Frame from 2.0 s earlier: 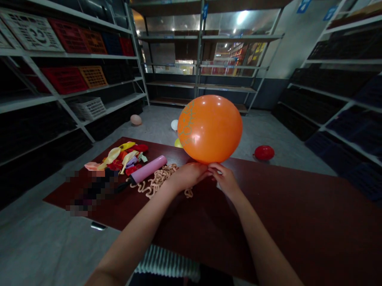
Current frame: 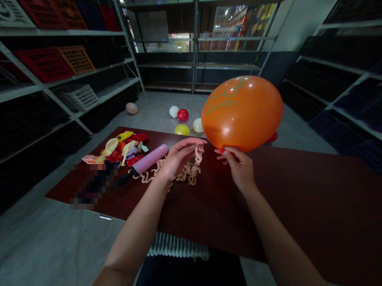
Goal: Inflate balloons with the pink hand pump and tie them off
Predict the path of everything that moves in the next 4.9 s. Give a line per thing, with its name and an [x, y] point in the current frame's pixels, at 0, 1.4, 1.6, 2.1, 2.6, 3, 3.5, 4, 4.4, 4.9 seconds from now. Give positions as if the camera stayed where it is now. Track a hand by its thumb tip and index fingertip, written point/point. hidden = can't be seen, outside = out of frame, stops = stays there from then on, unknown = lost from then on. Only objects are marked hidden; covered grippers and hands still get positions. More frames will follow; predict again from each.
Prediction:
orange inflated balloon: [242, 114] [228, 79] [225, 79] [207, 79] [207, 80] [213, 78] [211, 102] [231, 91] [219, 111] [196, 84]
short beige string: [199, 154] [198, 105] [197, 97] [209, 100] [218, 100] [208, 106] [197, 111] [203, 127] [221, 136] [235, 127]
left hand: [198, 147]/[203, 142] [197, 102]/[193, 97] [198, 103]/[201, 100] [202, 119]/[211, 100] [212, 110]/[220, 107] [211, 114]/[219, 113] [196, 96]/[196, 96] [213, 106]/[214, 104] [202, 103]/[203, 104] [221, 136]/[225, 138]
right hand: [224, 152]/[220, 148] [211, 111]/[208, 112] [207, 112]/[203, 112] [204, 113]/[200, 114] [210, 111]/[205, 114] [222, 105]/[206, 101] [196, 124]/[192, 133] [197, 129]/[197, 131] [214, 117]/[216, 130] [229, 112]/[235, 123]

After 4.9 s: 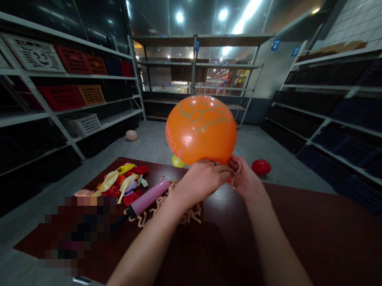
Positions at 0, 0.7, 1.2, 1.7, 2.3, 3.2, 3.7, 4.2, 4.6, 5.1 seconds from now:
orange inflated balloon: [201, 130] [224, 144] [226, 154] [228, 156] [219, 147] [232, 134] [233, 136] [219, 142] [230, 151] [224, 147]
short beige string: [236, 168] [229, 173] [210, 164] [218, 163] [216, 164] [226, 164] [223, 161] [220, 161] [216, 166] [222, 165]
left hand: [225, 177]/[229, 179] [217, 164]/[217, 163] [204, 150]/[202, 155] [213, 160]/[214, 162] [217, 153]/[214, 155] [222, 161]/[229, 158] [221, 161]/[224, 152] [218, 157]/[217, 157] [216, 154]/[216, 160] [218, 152]/[218, 152]
right hand: [230, 155]/[236, 163] [224, 160]/[223, 170] [216, 170]/[210, 164] [218, 166]/[216, 168] [211, 167]/[205, 162] [223, 159]/[219, 160] [224, 157]/[220, 158] [226, 158]/[219, 159] [223, 160]/[216, 157] [221, 156]/[219, 155]

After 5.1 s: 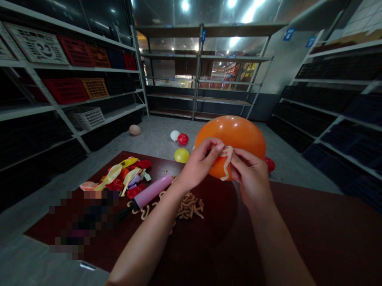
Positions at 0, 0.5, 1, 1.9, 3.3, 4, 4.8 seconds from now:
orange inflated balloon: [230, 142] [235, 137] [241, 128] [242, 120] [249, 107] [234, 64] [180, 122]
short beige string: [227, 161] [227, 159] [211, 151] [204, 151] [201, 152] [210, 103] hidden
left hand: [224, 148]/[224, 148] [219, 145]/[218, 146] [202, 132]/[201, 138] [190, 127]/[200, 130] [187, 132]/[191, 142] [223, 119]/[219, 111] [135, 148]/[136, 138]
right hand: [227, 152]/[224, 151] [225, 153]/[220, 156] [217, 160]/[213, 165] [213, 161]/[211, 171] [211, 159]/[212, 171] [258, 147]/[240, 151] [201, 172]/[196, 172]

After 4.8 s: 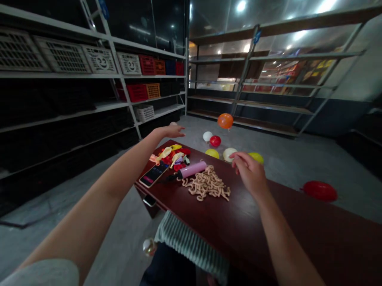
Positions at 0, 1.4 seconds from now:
pink hand pump: [192, 170] [216, 160]
pale yellow deflated balloon: [167, 152] [180, 142]
left hand: [185, 136]/[185, 130] [177, 142]/[178, 141]
right hand: [235, 157]/[230, 158] [201, 161]/[206, 153]

